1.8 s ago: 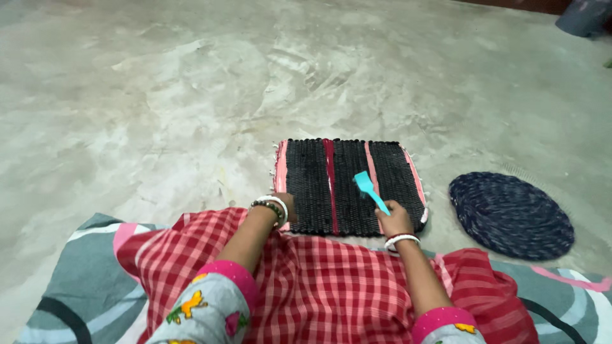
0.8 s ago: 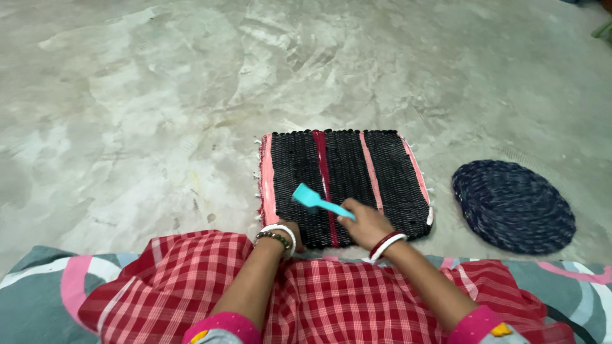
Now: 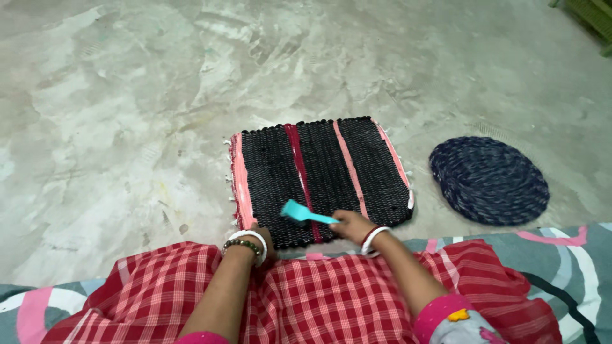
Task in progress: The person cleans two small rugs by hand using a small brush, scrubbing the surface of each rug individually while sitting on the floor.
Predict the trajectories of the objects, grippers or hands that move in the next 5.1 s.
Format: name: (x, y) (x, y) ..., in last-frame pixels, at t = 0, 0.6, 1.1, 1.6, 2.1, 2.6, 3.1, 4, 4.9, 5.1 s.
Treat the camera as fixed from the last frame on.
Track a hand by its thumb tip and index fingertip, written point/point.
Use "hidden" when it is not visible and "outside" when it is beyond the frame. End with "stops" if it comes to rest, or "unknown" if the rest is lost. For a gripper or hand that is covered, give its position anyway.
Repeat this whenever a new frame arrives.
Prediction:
turquoise scrub brush: (308, 215) (408, 204) (293, 242) (375, 213) (406, 204) (409, 194) (402, 197) (413, 189) (366, 178) (319, 194)
left hand: (276, 257)/(264, 245) (270, 257)/(263, 249) (257, 248)/(255, 233) (265, 255)/(262, 253) (262, 264)/(265, 257) (289, 240)/(281, 215) (281, 255)/(274, 226) (278, 245)/(268, 223) stops
right hand: (330, 226)/(333, 228) (424, 212)/(428, 214) (311, 246)/(312, 244) (396, 219)/(399, 218) (422, 215)/(425, 217) (421, 205)/(427, 206) (413, 209)/(422, 206) (429, 202)/(434, 202) (382, 191)/(384, 193) (339, 205)/(342, 206)

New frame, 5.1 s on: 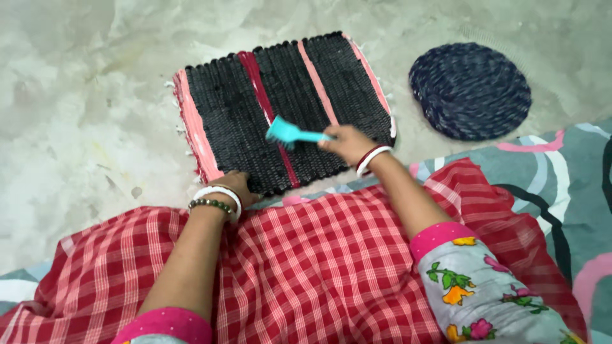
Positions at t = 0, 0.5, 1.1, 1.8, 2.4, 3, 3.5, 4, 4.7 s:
turquoise scrub brush: (299, 136) (333, 132) (305, 123) (326, 126) (255, 170) (365, 121) (269, 128) (292, 127) (267, 129)
left hand: (260, 197)/(245, 175) (260, 198)/(250, 172) (261, 209)/(256, 190) (270, 211)/(251, 191) (255, 222)/(249, 198) (255, 220)/(251, 206) (258, 218)/(255, 201) (258, 218)/(254, 205) (248, 219)/(236, 183)
right hand: (323, 145)/(326, 146) (353, 144)/(355, 148) (319, 137)/(324, 136) (343, 139)/(344, 144) (283, 177)/(285, 181) (374, 137)/(377, 140) (294, 145)/(299, 143) (313, 142)/(314, 142) (289, 150)/(289, 140)

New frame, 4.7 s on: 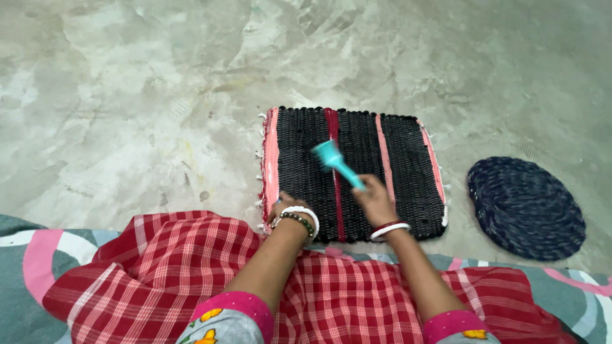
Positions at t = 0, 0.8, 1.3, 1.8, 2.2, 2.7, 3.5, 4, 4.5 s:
turquoise scrub brush: (340, 166) (412, 170) (316, 172) (386, 158) (362, 156) (339, 158) (382, 150) (340, 164) (426, 172)
left hand: (304, 239)/(300, 204) (307, 233)/(303, 208) (311, 239)/(304, 204) (311, 239)/(305, 208) (311, 239)/(306, 209) (312, 237)/(307, 208) (307, 235)/(304, 204) (320, 229)/(309, 196) (321, 226)/(307, 199)
right hand: (355, 190)/(355, 182) (418, 188)/(417, 187) (340, 194)/(337, 186) (397, 180)/(396, 175) (369, 179)/(374, 174) (359, 181)/(359, 174) (389, 171)/(391, 170) (355, 184)/(356, 188) (430, 190)/(434, 191)

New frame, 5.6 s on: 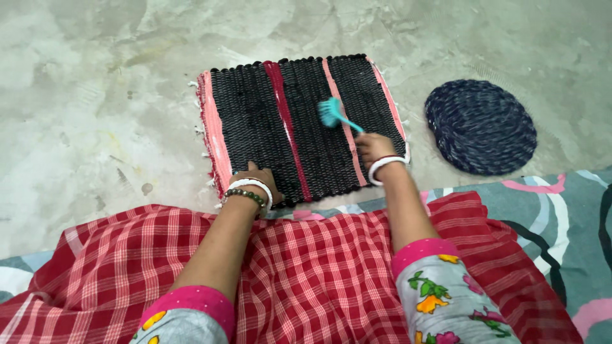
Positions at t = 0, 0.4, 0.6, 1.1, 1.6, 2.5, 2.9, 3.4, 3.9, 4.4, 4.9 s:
turquoise scrub brush: (341, 118) (403, 119) (332, 107) (303, 112) (397, 112) (360, 94) (381, 92) (269, 94) (375, 80) (278, 91) (266, 86)
left hand: (281, 198)/(263, 174) (281, 199)/(262, 176) (282, 198)/(263, 173) (284, 199)/(264, 173) (283, 200)/(264, 175) (287, 199)/(266, 172) (273, 211)/(277, 192) (269, 193)/(257, 177) (265, 210)/(258, 188) (263, 210)/(259, 187) (261, 208)/(254, 181)
right hand: (361, 138)/(362, 141) (395, 132)/(396, 139) (342, 132)/(345, 132) (318, 131)/(319, 133) (392, 125)/(392, 128) (365, 115)/(365, 118) (375, 113)/(375, 115) (289, 113)/(290, 114) (378, 95)/(382, 95) (299, 114)/(300, 116) (285, 105)/(285, 104)

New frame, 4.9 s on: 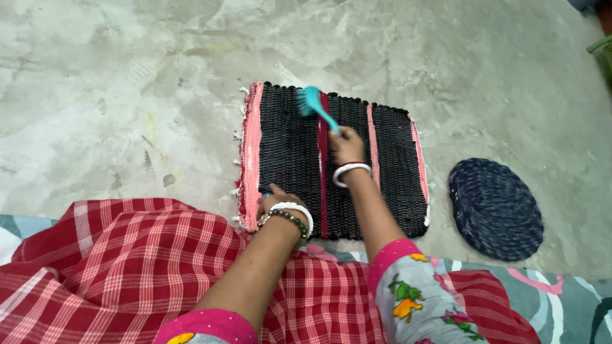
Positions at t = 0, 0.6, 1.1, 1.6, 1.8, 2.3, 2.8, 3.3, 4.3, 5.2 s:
turquoise scrub brush: (320, 110) (419, 145) (277, 147) (396, 154) (420, 167) (293, 176) (364, 167) (356, 160) (432, 197) (366, 193)
left hand: (289, 230)/(286, 199) (289, 232)/(288, 204) (292, 233)/(292, 204) (291, 229)/(291, 202) (290, 234)/(290, 204) (292, 236)/(290, 207) (296, 240)/(292, 215) (298, 242)/(292, 222) (300, 245)/(288, 231) (292, 235)/(277, 226)
right hand: (332, 133)/(332, 132) (414, 155)/(416, 159) (298, 164)/(297, 166) (404, 176)/(405, 179) (423, 183)/(423, 184) (319, 197)/(315, 201) (377, 190)/(378, 195) (368, 186)/(369, 190) (436, 210)/(434, 215) (383, 214)/(385, 219)

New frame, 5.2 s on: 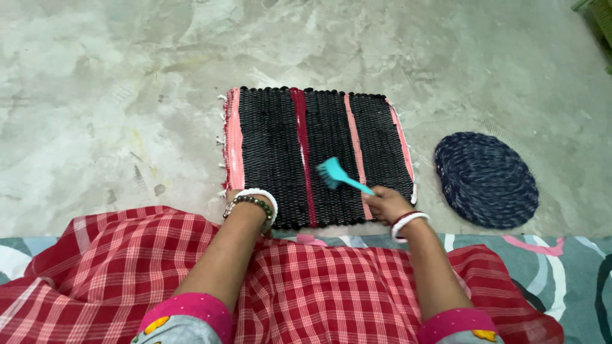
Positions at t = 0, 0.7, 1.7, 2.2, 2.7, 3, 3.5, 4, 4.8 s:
turquoise scrub brush: (345, 179) (342, 170) (287, 209) (287, 208) (282, 207) (287, 204) (281, 212) (275, 205) (288, 204)
left hand: (275, 227)/(262, 221) (269, 211)/(256, 211) (262, 201)/(251, 209) (264, 199)/(254, 210) (275, 197)/(253, 198) (271, 192)/(251, 193) (273, 184)/(259, 185) (280, 178)/(265, 180) (271, 190)/(259, 195)
right hand: (364, 197)/(367, 202) (366, 190)/(367, 199) (298, 217)/(304, 222) (298, 213)/(302, 217) (291, 213)/(296, 212) (295, 213)/(300, 207) (290, 222)/(296, 217) (289, 215)/(294, 217) (305, 216)/(307, 218)

